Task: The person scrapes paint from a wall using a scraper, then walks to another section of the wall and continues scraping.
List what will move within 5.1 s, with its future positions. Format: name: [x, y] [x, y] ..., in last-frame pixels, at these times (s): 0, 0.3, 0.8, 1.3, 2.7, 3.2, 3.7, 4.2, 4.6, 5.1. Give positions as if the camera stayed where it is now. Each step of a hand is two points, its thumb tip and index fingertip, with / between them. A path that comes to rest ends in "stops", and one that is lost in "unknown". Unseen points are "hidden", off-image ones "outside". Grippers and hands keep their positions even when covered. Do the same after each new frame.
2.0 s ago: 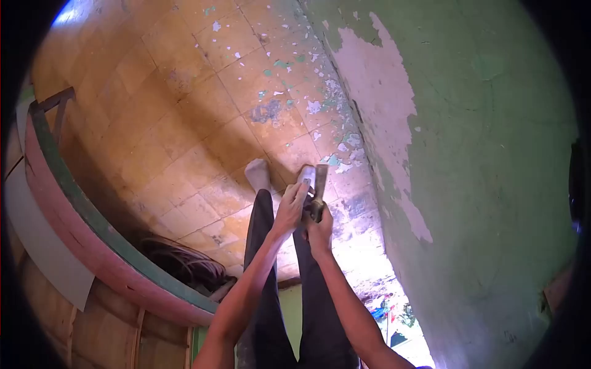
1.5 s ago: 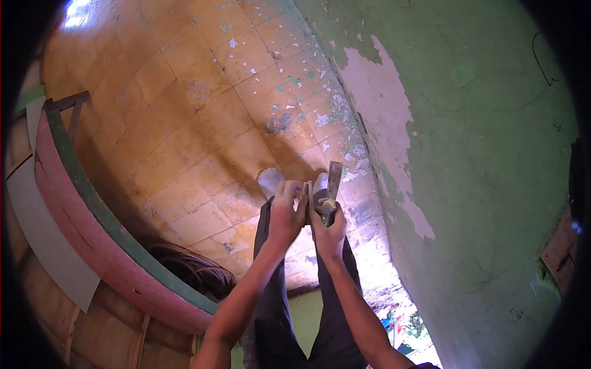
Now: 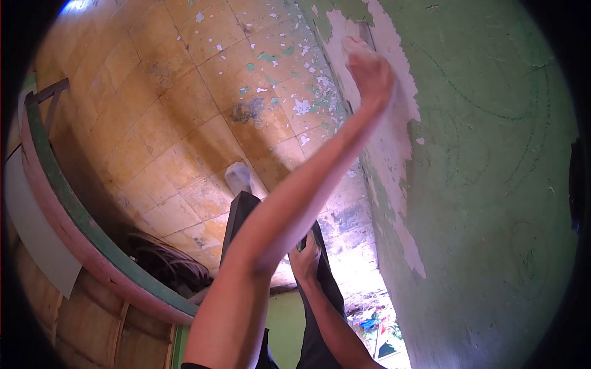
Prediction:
metal paint scraper with dark and yellow handle: [302, 242] [320, 228] [355, 202] [375, 98] [359, 87] [358, 95] [372, 121] [366, 114] [356, 128] hidden
small flat grey scraping blade: [366, 39] [381, 100] [353, 118] [381, 80] [368, 73] [365, 84] [380, 122] [377, 102] [359, 84] [373, 71]
left hand: [361, 36]/[364, 45] [380, 91]/[380, 102] [355, 121]/[350, 123] [375, 78]/[367, 88] [361, 70]/[357, 79] [361, 81]/[354, 90] [376, 117]/[366, 122] [371, 101]/[362, 109] [352, 80]/[348, 88] [371, 56]/[368, 63]
right hand: [291, 239]/[298, 232] [287, 241]/[297, 232] [341, 217]/[347, 202] [364, 108]/[369, 95] [350, 94]/[354, 77] [350, 103]/[354, 89] [361, 132]/[371, 112] [355, 126]/[369, 108] [344, 143]/[354, 128] [286, 233]/[294, 220]

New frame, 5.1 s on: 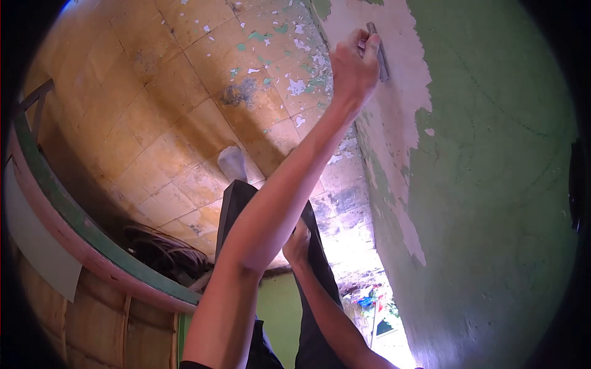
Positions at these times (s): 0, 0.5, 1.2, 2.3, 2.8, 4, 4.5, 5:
metal paint scraper with dark and yellow handle: hidden hidden hidden hidden [315, 200] [356, 256] [365, 252] [414, 161]
small flat grey scraping blade: [379, 53] [400, 74] [374, 72] [376, 51] [393, 116] [419, 100] [381, 191] [229, 195]
left hand: [378, 37]/[373, 44] [394, 59]/[395, 70] [378, 68]/[371, 70] [382, 57]/[376, 54] [391, 112]/[388, 115] [412, 115]/[408, 121] [380, 190]/[380, 188] [222, 171]/[225, 174]
right hand: [285, 221]/[292, 207] [274, 230]/[279, 225] [278, 225]/[282, 212] [274, 225]/[279, 212] [310, 218]/[310, 212] [349, 270]/[357, 252] [367, 260]/[366, 244] [416, 175]/[416, 153]

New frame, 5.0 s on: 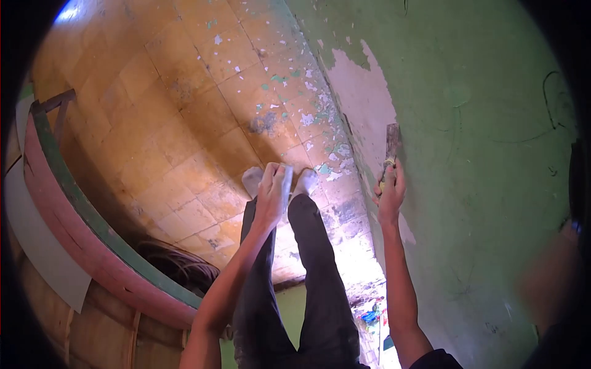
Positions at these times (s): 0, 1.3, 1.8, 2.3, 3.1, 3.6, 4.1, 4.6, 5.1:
metal paint scraper with dark and yellow handle: [390, 160] [387, 120] [385, 106] [384, 93] [372, 77] [365, 98] [368, 95] [355, 90] [367, 96]
small flat grey scraping blade: [287, 184] [384, 125] [382, 108] [381, 103] [366, 70] [359, 86] [361, 86] [347, 73] [360, 86]
left hand: [285, 170]/[283, 173] [384, 131]/[381, 94] [383, 116]/[381, 79] [378, 105]/[378, 66] [363, 72]/[364, 62] [366, 95]/[363, 79] [363, 88]/[365, 89] [350, 80]/[353, 83] [360, 92]/[365, 93]
right hand: [391, 166]/[391, 156] [364, 145]/[379, 139] [370, 129]/[379, 119] [376, 118]/[382, 108] [362, 75]/[367, 67] [354, 101]/[358, 96] [359, 95]/[364, 89] [345, 89]/[350, 86] [357, 98]/[363, 91]

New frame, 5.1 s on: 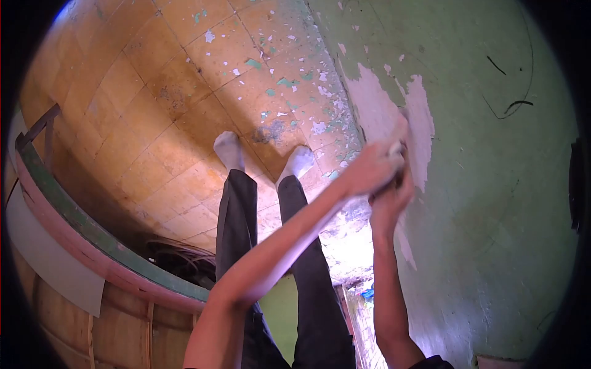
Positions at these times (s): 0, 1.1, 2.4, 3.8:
metal paint scraper with dark and yellow handle: [401, 161] [402, 158] [376, 137] [349, 90]
small flat grey scraping blade: [395, 149] [395, 151] [373, 125] [314, 123]
left hand: [395, 161]/[399, 157] [394, 160]/[400, 155] [374, 129]/[377, 104] [317, 132]/[320, 122]
right hand: [389, 164]/[397, 148] [391, 158]/[399, 138] [366, 131]/[365, 123] [344, 92]/[350, 83]

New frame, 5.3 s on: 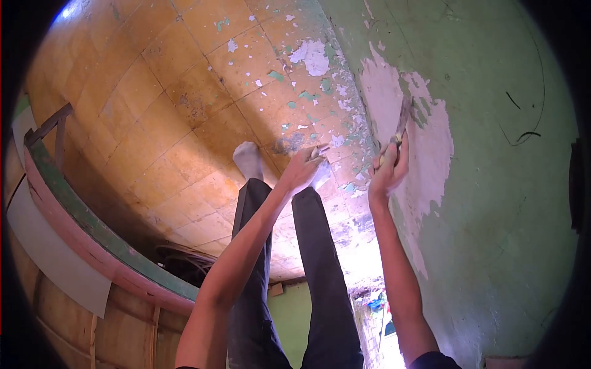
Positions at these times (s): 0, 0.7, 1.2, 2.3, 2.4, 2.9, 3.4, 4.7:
metal paint scraper with dark and yellow handle: [399, 135] [406, 99] [422, 163] [417, 172] [416, 184] [417, 171] [419, 174] [396, 131]
small flat grey scraping blade: [317, 152] [324, 146] [377, 140] [414, 153] [413, 166] [415, 155] [417, 153] [395, 111]
left hand: [319, 159]/[324, 148] [327, 158]/[333, 139] [386, 155]/[395, 128] [417, 169]/[418, 168] [414, 180]/[414, 180] [417, 173]/[415, 163] [416, 165]/[416, 165] [400, 127]/[399, 101]
right hand: [388, 138]/[392, 124] [399, 114]/[402, 98] [415, 175]/[423, 158] [412, 174]/[413, 159] [409, 183]/[409, 170] [408, 172]/[403, 164] [409, 172]/[407, 161] [383, 126]/[383, 117]

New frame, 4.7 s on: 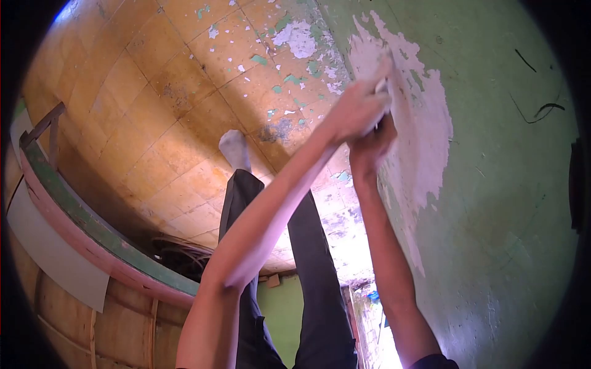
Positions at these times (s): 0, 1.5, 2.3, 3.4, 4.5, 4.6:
metal paint scraper with dark and yellow handle: [383, 111] [358, 41] [410, 143] [425, 132] [407, 113] [391, 85]
small flat grey scraping blade: [381, 87] [351, 18] [411, 116] [427, 102] [410, 69] [396, 40]
left hand: [387, 104]/[386, 76] [358, 35]/[363, 42] [410, 138]/[413, 140] [423, 122]/[420, 122] [408, 87]/[407, 92] [399, 64]/[400, 77]
right hand: [367, 105]/[368, 95] [350, 48]/[351, 34] [394, 147]/[392, 131] [405, 133]/[400, 117] [390, 106]/[381, 93] [378, 78]/[367, 69]

